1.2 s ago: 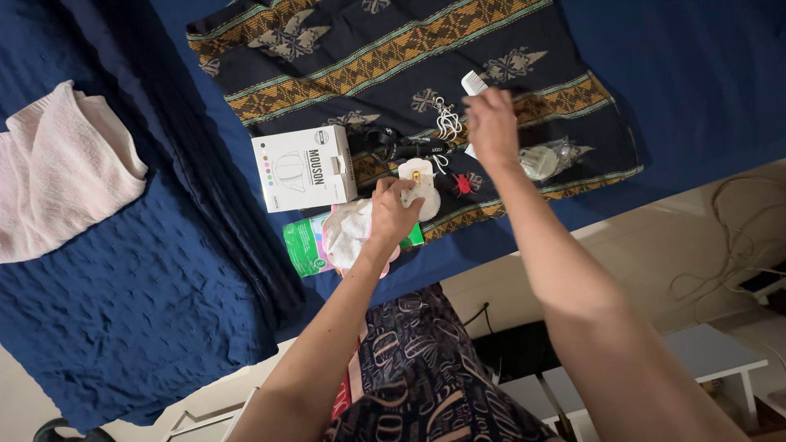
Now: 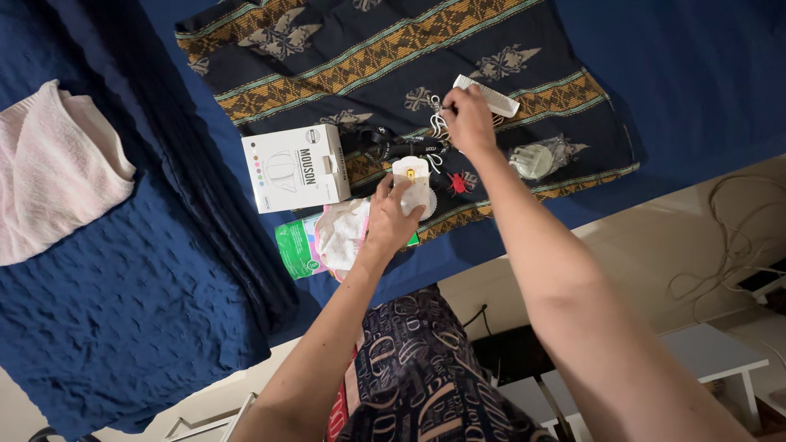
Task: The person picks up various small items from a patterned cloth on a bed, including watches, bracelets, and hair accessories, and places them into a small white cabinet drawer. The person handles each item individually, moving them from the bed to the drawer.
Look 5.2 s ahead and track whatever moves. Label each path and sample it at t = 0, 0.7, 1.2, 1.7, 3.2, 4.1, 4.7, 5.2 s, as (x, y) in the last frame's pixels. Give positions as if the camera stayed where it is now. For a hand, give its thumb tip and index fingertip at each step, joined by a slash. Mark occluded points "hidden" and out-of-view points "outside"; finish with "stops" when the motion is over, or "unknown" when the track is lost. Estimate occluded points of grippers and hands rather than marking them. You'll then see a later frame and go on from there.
small metal bracelet: hidden (497, 127) (478, 167) (562, 181) (751, 288) hidden hidden hidden
white card with gold jewelry: (413, 183) (414, 189) (395, 245) stops
left hand: (421, 210)/(408, 182) (429, 201)/(416, 171) (473, 183)/(474, 162) (562, 193)/(562, 176) outside (714, 245)/(729, 228) (568, 226)/(572, 206) (445, 260)/(441, 254)
right hand: (443, 111)/(448, 103) (500, 134)/(502, 127) (490, 172)/(489, 169) (569, 182)/(562, 168) (747, 299)/(747, 289) (735, 236)/(749, 214) (594, 207)/(595, 188) (481, 236)/(474, 223)

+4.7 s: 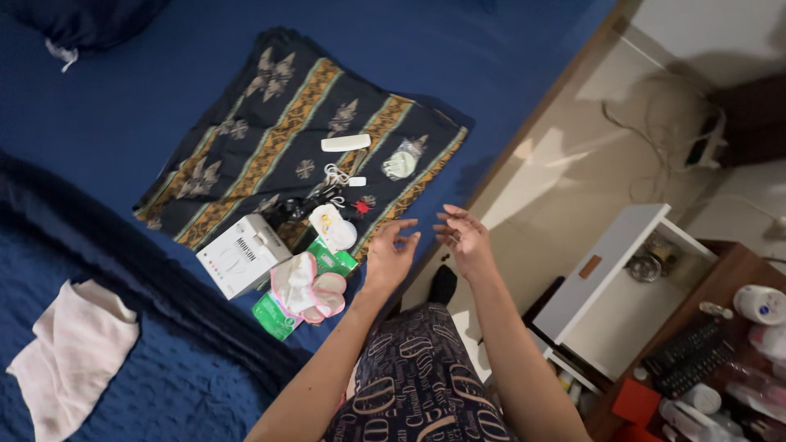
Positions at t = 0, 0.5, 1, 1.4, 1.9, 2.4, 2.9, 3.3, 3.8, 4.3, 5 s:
white card with gold jewelry: (329, 225) (329, 225) (329, 225) (329, 225) (329, 225) (329, 225) (329, 225) (352, 273) (356, 275) (344, 282) (332, 308)
round translucent plastic case: (343, 236) (343, 236) (343, 236) (343, 236) (343, 236) (343, 236) (343, 236) (363, 289) (372, 289) (374, 276) (381, 287)
left hand: (418, 235)/(415, 222) (354, 292)/(352, 290) (259, 389)/(256, 376) (256, 376)/(250, 364) (257, 357)/(247, 345) (270, 326)/(259, 317) (299, 280)/(291, 270) (345, 298)/(335, 288) (359, 291)/(363, 286) (341, 292)/(351, 290) (323, 324)/(328, 320)
right hand: (452, 221)/(448, 209) (394, 273)/(388, 266) (366, 282)/(363, 279) (370, 268)/(367, 265) (361, 257)/(359, 254) (361, 255)/(359, 250) (357, 293)/(360, 269) (361, 283)/(365, 275) (368, 277)/(367, 265) (378, 269)/(377, 263) (390, 290)/(392, 280)

